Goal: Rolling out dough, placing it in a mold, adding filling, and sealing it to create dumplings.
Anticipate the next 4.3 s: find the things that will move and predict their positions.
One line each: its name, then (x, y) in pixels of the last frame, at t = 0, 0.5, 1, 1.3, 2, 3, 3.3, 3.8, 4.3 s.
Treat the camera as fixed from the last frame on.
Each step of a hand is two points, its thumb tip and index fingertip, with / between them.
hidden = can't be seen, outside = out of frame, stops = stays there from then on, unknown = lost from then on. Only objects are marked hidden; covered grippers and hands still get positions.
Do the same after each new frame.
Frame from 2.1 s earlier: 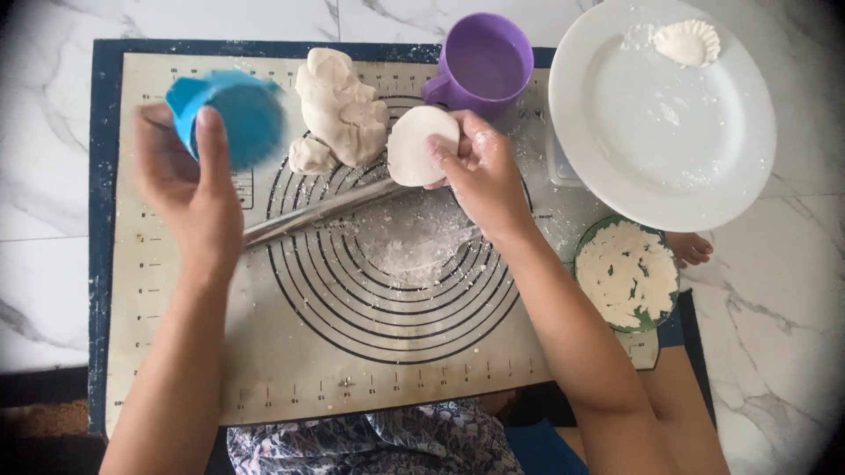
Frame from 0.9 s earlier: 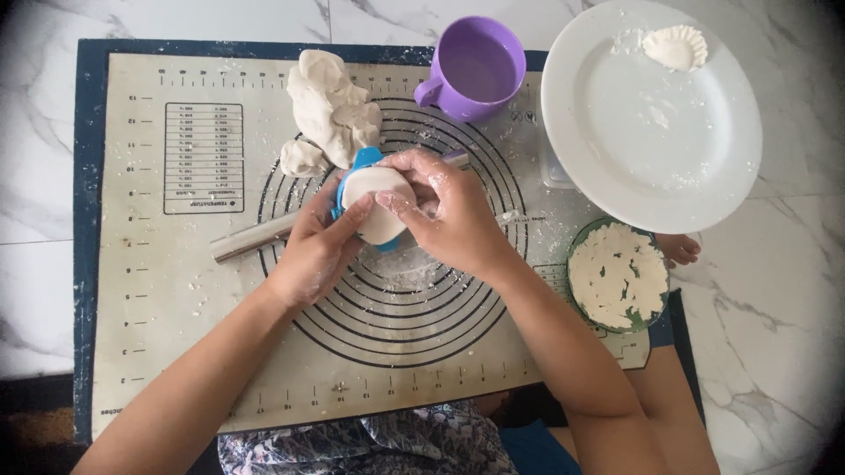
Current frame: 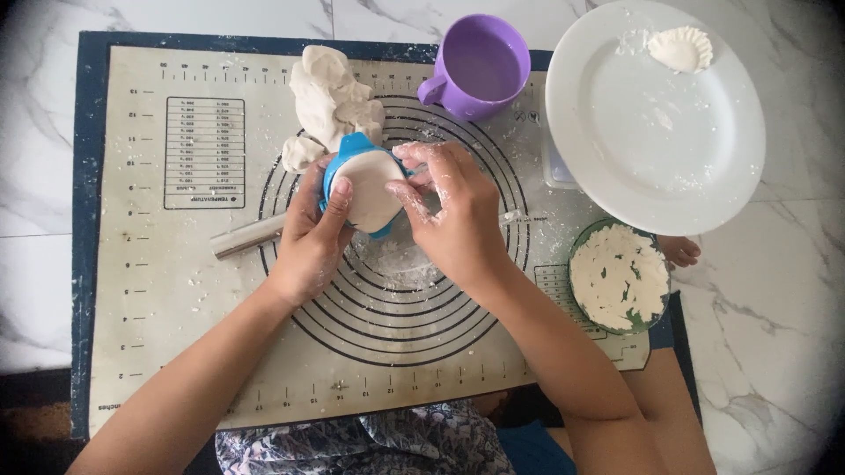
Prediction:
blue plastic dumpling mold: (363, 186) (361, 184) (368, 190) (379, 200) (365, 190) (359, 181) (357, 179) (344, 171) (336, 177)
white dough wrapper (dumpling): (368, 191) (366, 188) (373, 195) (383, 208) (367, 195) (366, 189) (363, 186) (348, 171) (338, 167)
left hand: (343, 183)/(354, 154) (381, 211)/(357, 153) (344, 182)/(360, 157) (367, 196)/(382, 176) (342, 183)/(359, 162) (345, 201)/(351, 168) (346, 182)/(356, 148) (291, 182)/(330, 129) (344, 213)/(331, 157)
right hand: (386, 182)/(399, 153) (385, 175)/(395, 158) (380, 172)/(381, 150) (383, 192)/(395, 167) (365, 200)/(379, 161) (383, 172)/(389, 161) (384, 169)/(392, 162) (377, 196)/(355, 184) (379, 219)/(355, 184)

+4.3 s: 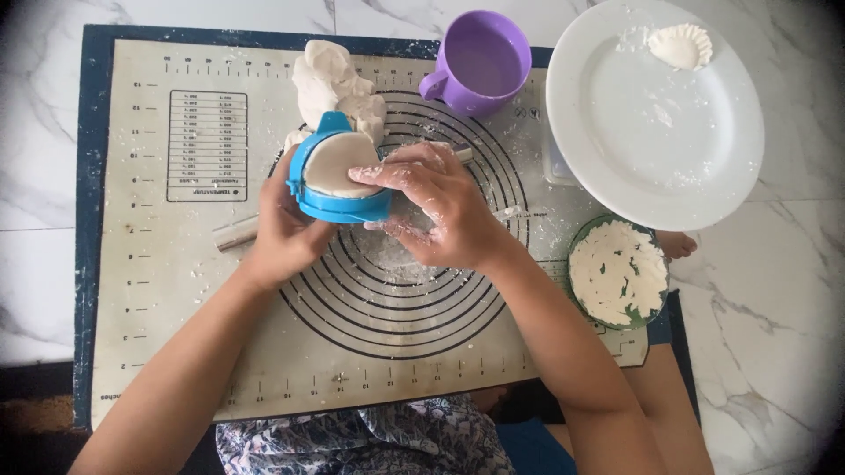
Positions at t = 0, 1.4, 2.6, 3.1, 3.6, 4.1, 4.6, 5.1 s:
blue plastic dumpling mold: (339, 175) (419, 226) (410, 228) (415, 230) (411, 236) (389, 201) (325, 178) (340, 185)
white dough wrapper (dumpling): (342, 166) (428, 218) (421, 220) (431, 219) (426, 225) (400, 194) (334, 176) (354, 187)
left hand: (347, 212)/(335, 155) (409, 257)/(399, 216) (407, 247)/(392, 227) (420, 264)/(402, 215) (416, 255)/(401, 233) (387, 206)/(392, 193) (297, 160)/(318, 182) (317, 165)/(333, 171)
right hand: (381, 218)/(360, 182) (474, 154)/(426, 199) (444, 151)/(410, 198) (447, 170)/(425, 197) (448, 179)/(415, 211) (453, 152)/(399, 176) (334, 237)/(341, 152) (349, 227)/(350, 165)

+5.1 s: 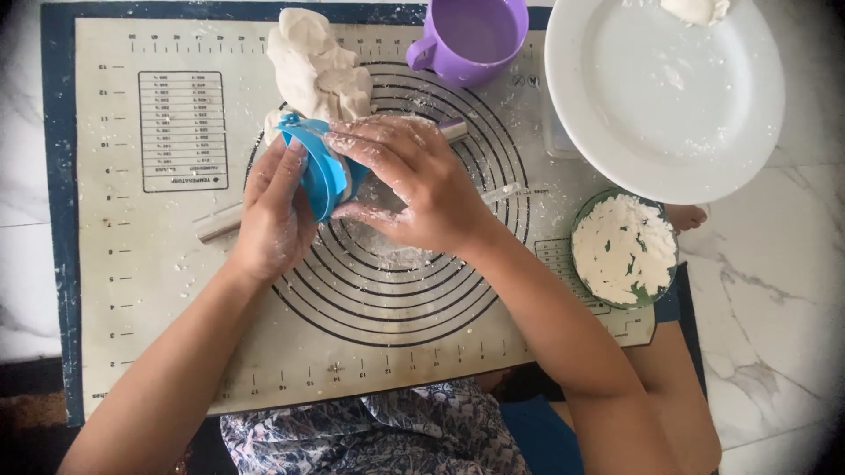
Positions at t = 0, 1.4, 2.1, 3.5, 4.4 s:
blue plastic dumpling mold: (321, 165) (325, 177) (332, 183) (307, 166) (316, 176)
left hand: (294, 144)/(313, 150) (310, 160)/(332, 162) (309, 196)/(329, 165) (259, 179)/(331, 121) (327, 233)/(335, 135)
right hand: (333, 211)/(328, 142) (352, 180)/(353, 164) (384, 163)/(374, 149) (357, 193)/(368, 174) (353, 207)/(353, 183)

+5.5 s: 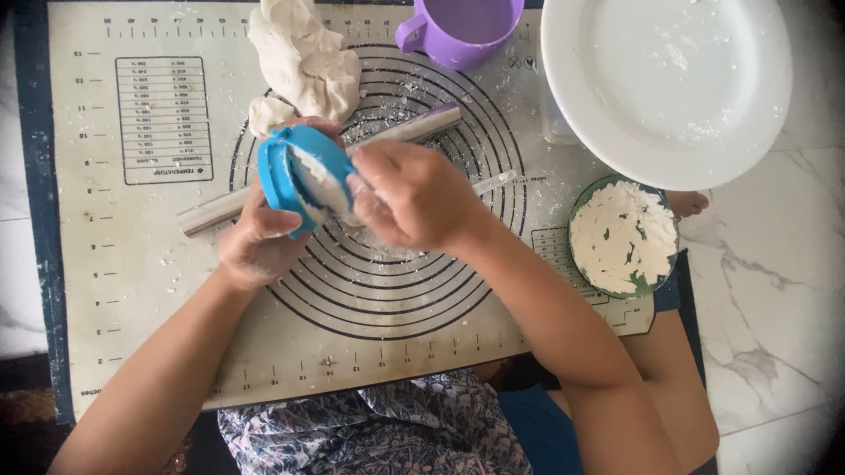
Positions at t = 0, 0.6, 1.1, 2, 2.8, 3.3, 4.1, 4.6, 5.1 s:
blue plastic dumpling mold: (305, 179) (337, 153) (332, 172) (327, 183) (317, 166) (324, 167) (324, 183) (264, 157) (265, 155)
white dough wrapper (dumpling): (318, 179) (344, 145) (335, 166) (326, 185) (328, 165) (343, 161) (363, 168) (369, 129) (410, 96)
left hand: (286, 234)/(321, 122) (288, 197)/(324, 111) (256, 160)/(350, 128) (297, 175)/(352, 143) (311, 191)/(315, 116) (327, 205)/(317, 119) (322, 229)/(318, 116) (237, 195)/(248, 100) (247, 191)/(253, 98)
right hand: (358, 189)/(357, 179) (394, 111)/(378, 154) (376, 122)/(368, 161) (329, 186)/(329, 154) (339, 190)/(330, 114) (342, 183)/(342, 120) (333, 167)/(344, 130) (367, 130)/(361, 109) (409, 98)/(425, 76)

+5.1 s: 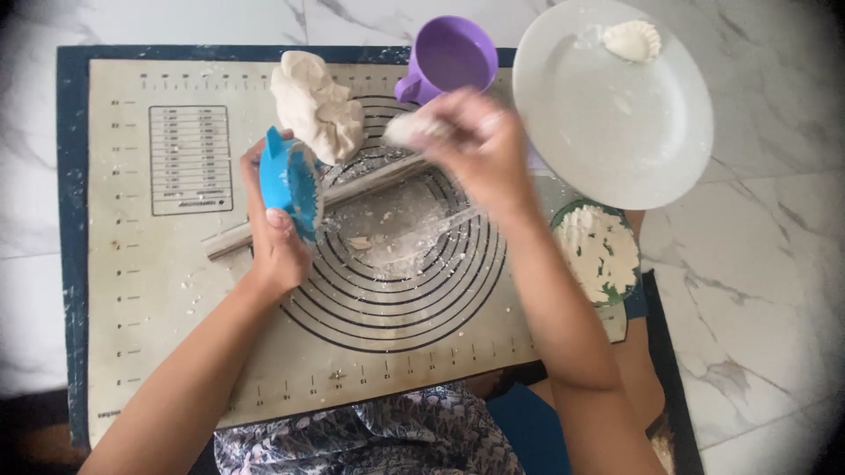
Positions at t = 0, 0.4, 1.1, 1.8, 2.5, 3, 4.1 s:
blue plastic dumpling mold: (289, 183) (310, 180) (322, 179) (312, 177) (313, 186) (298, 168) (326, 207)
white dough wrapper (dumpling): (415, 131) (637, 21) (639, 34) (634, 38) (628, 46) stops
clear plastic knife: (433, 231) (433, 231) (433, 231) (433, 231) (428, 232) (406, 159) (408, 194)
left hand: (277, 213)/(277, 138) (304, 207)/(298, 136) (320, 202)/(310, 136) (292, 192)/(302, 128) (281, 197)/(313, 137) (236, 162)/(272, 115) (282, 170)/(359, 138)
right hand: (408, 134)/(421, 116) (639, 31)/(650, 13) (653, 49)/(663, 16) (655, 44)/(656, 32) (442, 238)/(433, 218) (378, 163)/(370, 119) (347, 206)/(356, 188)

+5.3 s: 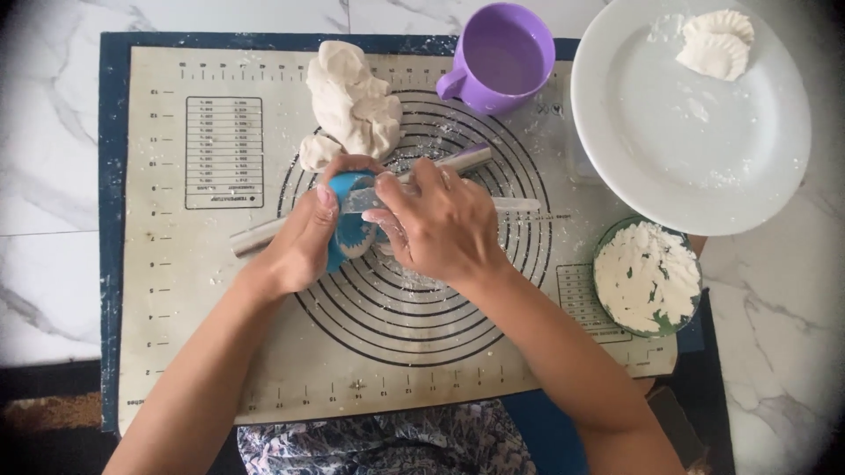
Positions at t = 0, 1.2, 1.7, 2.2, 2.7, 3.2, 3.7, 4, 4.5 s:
clear plastic knife: (441, 203) (451, 196) (449, 206) (449, 202) (450, 202) (452, 204) (453, 209) (460, 213) (456, 199)
left hand: (321, 181)/(384, 157) (359, 209)/(382, 146) (370, 233)/(378, 162) (364, 238)/(374, 161) (367, 242)/(373, 168) (365, 244)/(367, 171) (369, 256)/(369, 170) (360, 253)/(357, 171) (355, 236)/(350, 155)
right hand: (381, 206)/(388, 192) (391, 191)/(397, 181) (381, 210)/(401, 197) (383, 206)/(394, 197) (383, 193)/(399, 205) (385, 196)/(414, 231) (388, 200)/(419, 243) (390, 192)/(430, 244) (392, 185)/(392, 182)

